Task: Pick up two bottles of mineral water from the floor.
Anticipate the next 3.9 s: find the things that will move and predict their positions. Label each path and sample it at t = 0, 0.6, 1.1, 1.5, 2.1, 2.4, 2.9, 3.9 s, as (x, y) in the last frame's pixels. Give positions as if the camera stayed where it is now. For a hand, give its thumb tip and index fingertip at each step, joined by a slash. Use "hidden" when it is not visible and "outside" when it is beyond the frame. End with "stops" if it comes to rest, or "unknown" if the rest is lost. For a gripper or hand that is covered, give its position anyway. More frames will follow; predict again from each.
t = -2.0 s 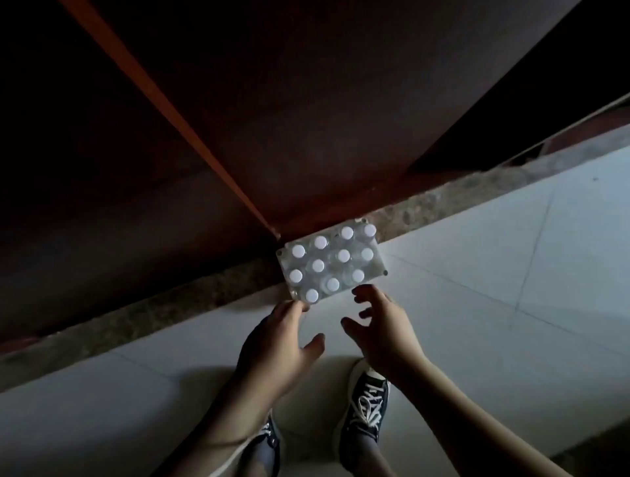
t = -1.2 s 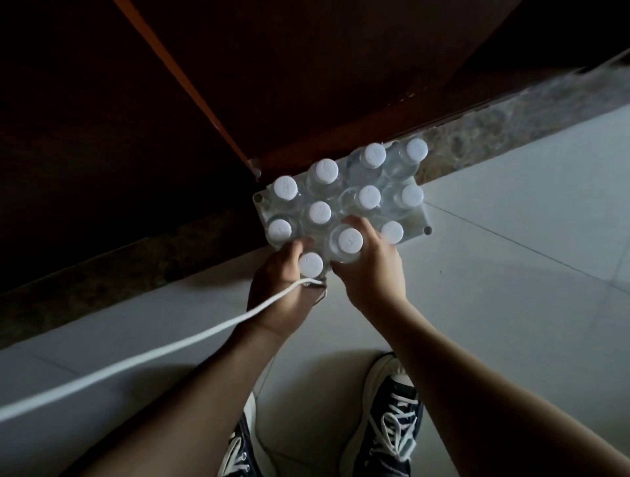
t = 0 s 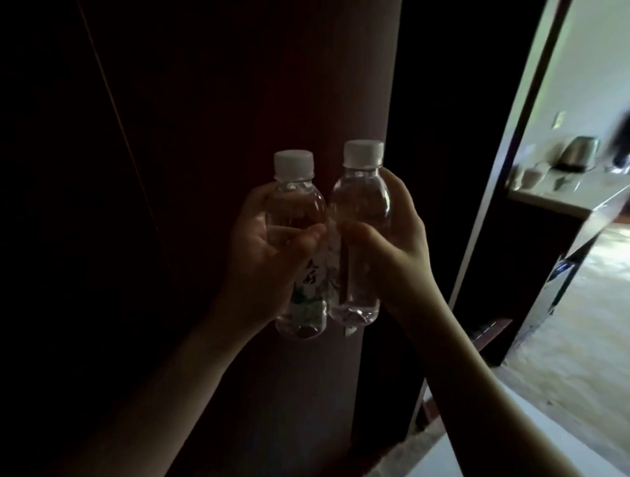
clear water bottle with white cap: (297, 248) outside outside outside outside outside outside outside
clear water bottle with white cap: (358, 236) outside outside outside outside outside outside outside
left hand: (315, 234)/(301, 202) outside outside outside outside outside outside outside
right hand: (337, 222)/(360, 167) outside outside outside outside outside outside outside

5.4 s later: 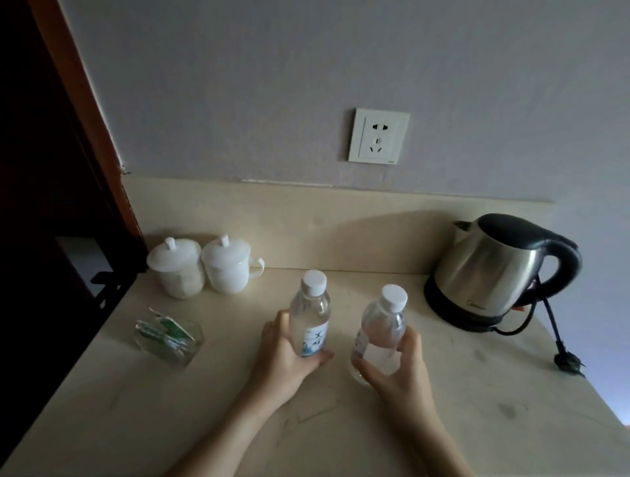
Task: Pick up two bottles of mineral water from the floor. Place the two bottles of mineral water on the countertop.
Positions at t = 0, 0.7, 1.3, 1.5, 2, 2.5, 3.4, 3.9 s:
clear water bottle with white cap: (309, 320) (327, 254) (334, 246) (333, 245) (345, 245) hidden hidden hidden
clear water bottle with white cap: (380, 334) (371, 256) (365, 248) (364, 248) (373, 245) hidden hidden hidden
left hand: (332, 357)/(302, 318) (341, 283)/(320, 256) (346, 274)/(325, 258) (343, 275)/(326, 258) (324, 301)/(303, 286) unknown
right hand: (352, 365)/(382, 328) (357, 285)/(368, 274) (353, 278)/(360, 262) (354, 280)/(361, 262) (336, 295)/(342, 276) unknown

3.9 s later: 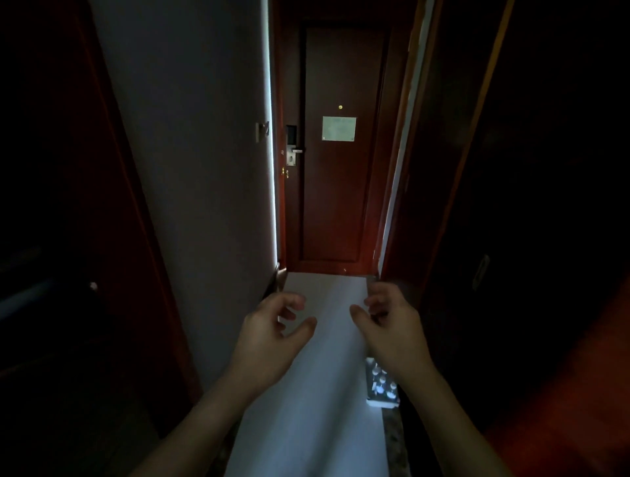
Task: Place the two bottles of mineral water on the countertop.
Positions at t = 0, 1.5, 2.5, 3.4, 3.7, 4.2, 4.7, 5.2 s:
clear water bottle with white cap: hidden hidden (393, 310) (375, 368) (390, 334) (422, 213) (433, 152) (412, 165)
clear water bottle with white cap: hidden hidden (397, 313) (382, 380) (396, 350) (437, 221) (435, 157) (375, 163)
left hand: (312, 323)/(308, 307) (396, 191)/(398, 184) (385, 311)/(389, 308) (371, 375)/(378, 373) (385, 342)/(393, 339) (421, 219)/(430, 216) (428, 149)/(445, 141) (394, 147)/(424, 150)
right hand: (351, 307)/(365, 287) (403, 185)/(413, 183) (392, 313)/(398, 315) (377, 375)/(387, 379) (389, 346)/(400, 349) (430, 220)/(443, 216) (432, 148)/(451, 148) (384, 156)/(392, 152)

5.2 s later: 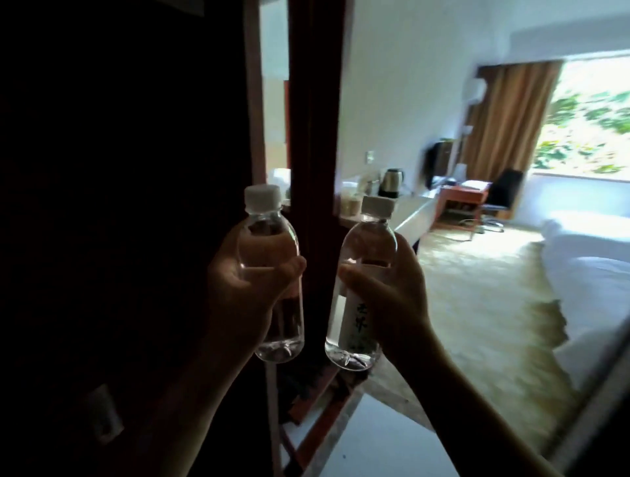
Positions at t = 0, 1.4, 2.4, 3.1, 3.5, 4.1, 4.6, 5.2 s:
clear water bottle with white cap: (273, 275) (464, 187) (454, 172) (417, 175) (402, 188) (400, 191) (393, 194) (380, 193)
clear water bottle with white cap: (362, 285) (501, 188) (476, 173) (429, 172) (409, 185) (404, 192) (394, 190) (390, 188)
left hand: (299, 262)/(277, 234) (475, 183)/(472, 178) (461, 168)/(455, 167) (420, 175)/(418, 172) (403, 189)/(398, 186) (404, 195)/(395, 191) (399, 199)/(391, 197) (387, 198)/(380, 196)
right hand: (339, 272)/(353, 240) (496, 184)/(503, 178) (471, 174)/(474, 168) (425, 175)/(424, 168) (405, 190)/(404, 182) (405, 203)/(402, 196) (395, 200)/(395, 196) (391, 198)/(390, 193)

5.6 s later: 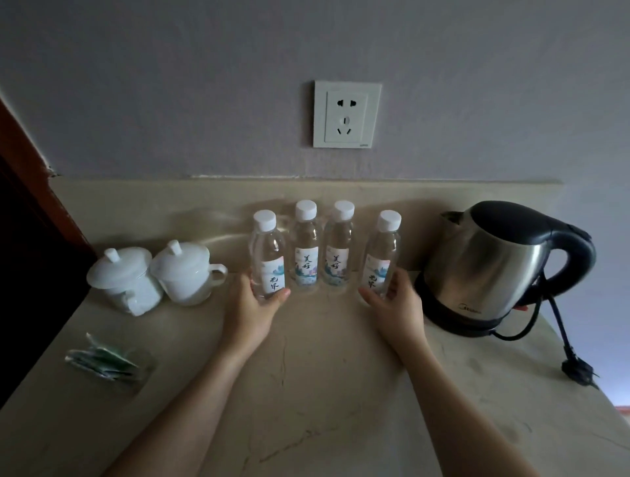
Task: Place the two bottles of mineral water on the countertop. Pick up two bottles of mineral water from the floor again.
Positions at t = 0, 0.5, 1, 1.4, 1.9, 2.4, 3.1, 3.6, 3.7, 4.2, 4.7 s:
clear water bottle with white cap: (380, 258) (376, 249) (374, 248) (378, 245) hidden hidden hidden hidden hidden hidden hidden
left hand: (288, 293)/(265, 285) (279, 286)/(268, 264) (280, 281)/(266, 264) (294, 298)/(270, 271) unknown
right hand: (362, 289)/(378, 277) (362, 282)/(377, 259) (361, 281)/(369, 258) (355, 285)/(381, 272) unknown

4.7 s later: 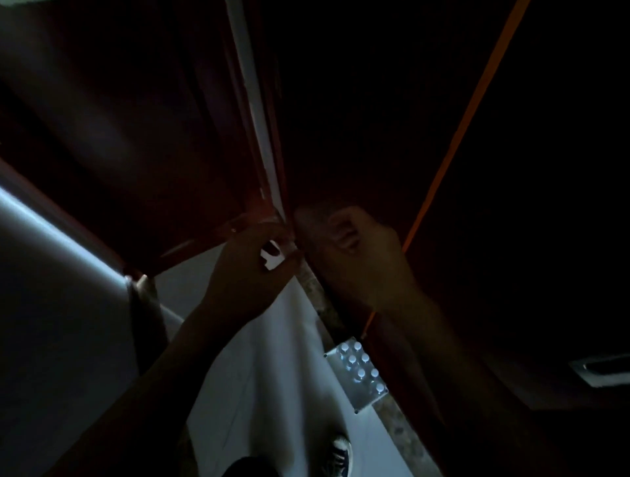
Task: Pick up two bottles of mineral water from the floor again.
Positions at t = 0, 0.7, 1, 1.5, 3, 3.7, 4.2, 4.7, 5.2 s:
clear water bottle with white cap: (351, 362) (351, 362) (351, 362) (351, 362) (489, 180) hidden hidden hidden hidden
clear water bottle with white cap: (359, 376) (359, 376) (359, 376) (359, 376) (543, 224) hidden hidden hidden hidden
left hand: (299, 255)/(295, 239) (364, 260)/(369, 256) (357, 321)/(360, 316) (349, 372)/(355, 356) (525, 173)/(539, 145) unknown
right hand: (315, 235)/(326, 226) (397, 270)/(413, 267) (392, 328)/(404, 328) (351, 376)/(366, 374) (508, 214)/(581, 196) unknown

